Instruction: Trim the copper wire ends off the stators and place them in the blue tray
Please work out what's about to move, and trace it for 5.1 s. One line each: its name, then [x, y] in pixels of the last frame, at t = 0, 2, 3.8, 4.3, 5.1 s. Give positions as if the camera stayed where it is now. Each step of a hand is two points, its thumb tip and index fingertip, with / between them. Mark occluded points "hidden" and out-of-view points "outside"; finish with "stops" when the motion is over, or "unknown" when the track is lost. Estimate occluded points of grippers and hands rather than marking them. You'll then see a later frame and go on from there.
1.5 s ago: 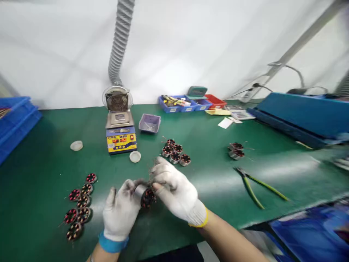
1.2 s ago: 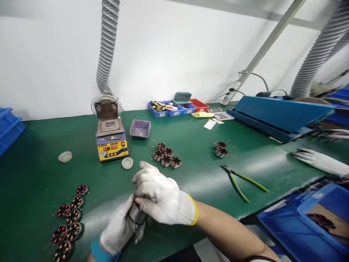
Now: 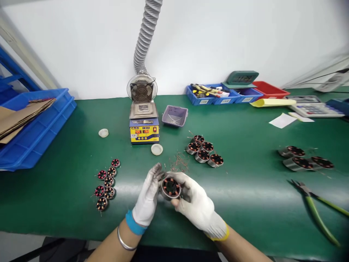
copper-wound steel stator: [171, 188] [151, 97] [69, 241] hidden hidden
copper-wound steel stator: [216, 160] [216, 160] hidden hidden [163, 188]
left hand: [157, 179]/[162, 167] [147, 167]/[154, 171] [57, 243]/[69, 232] unknown
right hand: [169, 197]/[168, 179] [150, 106]/[150, 96] unknown

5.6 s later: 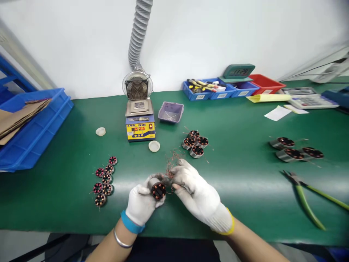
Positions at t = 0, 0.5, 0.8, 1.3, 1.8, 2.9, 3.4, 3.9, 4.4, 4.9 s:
copper-wound steel stator: [157, 190] [162, 190] [165, 197] [157, 194] [164, 206] [161, 190] [159, 204] [160, 201] [162, 211] [164, 196]
left hand: [149, 186]/[159, 179] [149, 180]/[155, 182] [157, 177]/[170, 191] [150, 178]/[153, 180] [160, 185]/[171, 205] [150, 180]/[166, 184] [154, 186]/[171, 204] [143, 177]/[146, 191] [141, 176]/[147, 184] [154, 186]/[168, 189]
right hand: [178, 184]/[175, 188] [180, 189]/[174, 192] [177, 192]/[171, 197] [189, 168]/[189, 171] [171, 189]/[170, 194] [205, 181]/[207, 192] [165, 188]/[166, 191] [167, 192]/[168, 200] [171, 197]/[172, 207] [190, 182]/[187, 175]

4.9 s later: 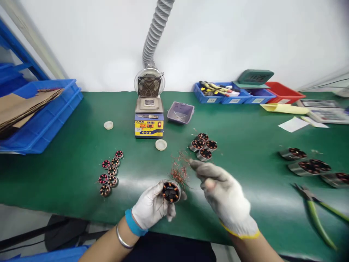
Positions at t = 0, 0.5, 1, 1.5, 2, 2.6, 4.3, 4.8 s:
copper-wound steel stator: [171, 193] [182, 189] [174, 143] [175, 138] [167, 138] [152, 87] hidden outside
left hand: [161, 182]/[175, 187] [171, 203]/[168, 181] [157, 167]/[154, 157] [156, 169]/[155, 161] [156, 170]/[156, 161] [157, 171]/[157, 163] unknown
right hand: [201, 182]/[198, 174] [180, 200]/[176, 176] [174, 149]/[173, 136] [171, 143]/[174, 130] [166, 142]/[166, 142] [154, 97]/[151, 96] unknown

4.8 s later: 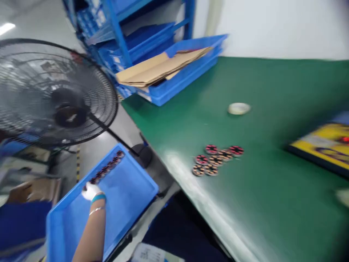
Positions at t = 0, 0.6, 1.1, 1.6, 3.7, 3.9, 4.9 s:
left hand: [91, 177]/[88, 177] outside outside outside outside outside outside

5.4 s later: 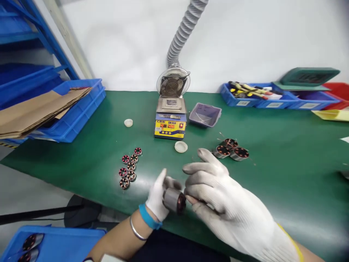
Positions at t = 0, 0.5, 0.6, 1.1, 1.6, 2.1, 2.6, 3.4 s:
copper-wound steel stator: [174, 201] [188, 200] [190, 194] [179, 178] [200, 169] [194, 144] [194, 139] [180, 86]
right hand: [195, 193]/[189, 200] [197, 189]/[191, 198] [201, 187]/[199, 195] [189, 200]/[188, 169] [196, 174]/[194, 156] [189, 147]/[192, 142] [195, 144]/[189, 140] [182, 97]/[176, 93]

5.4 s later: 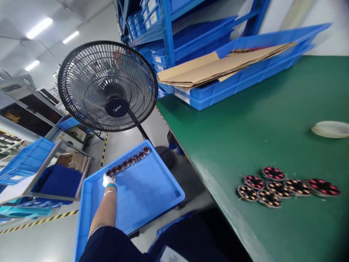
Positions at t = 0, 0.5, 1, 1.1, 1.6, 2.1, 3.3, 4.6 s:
left hand: [109, 168]/[109, 170] [118, 165]/[121, 163] unknown

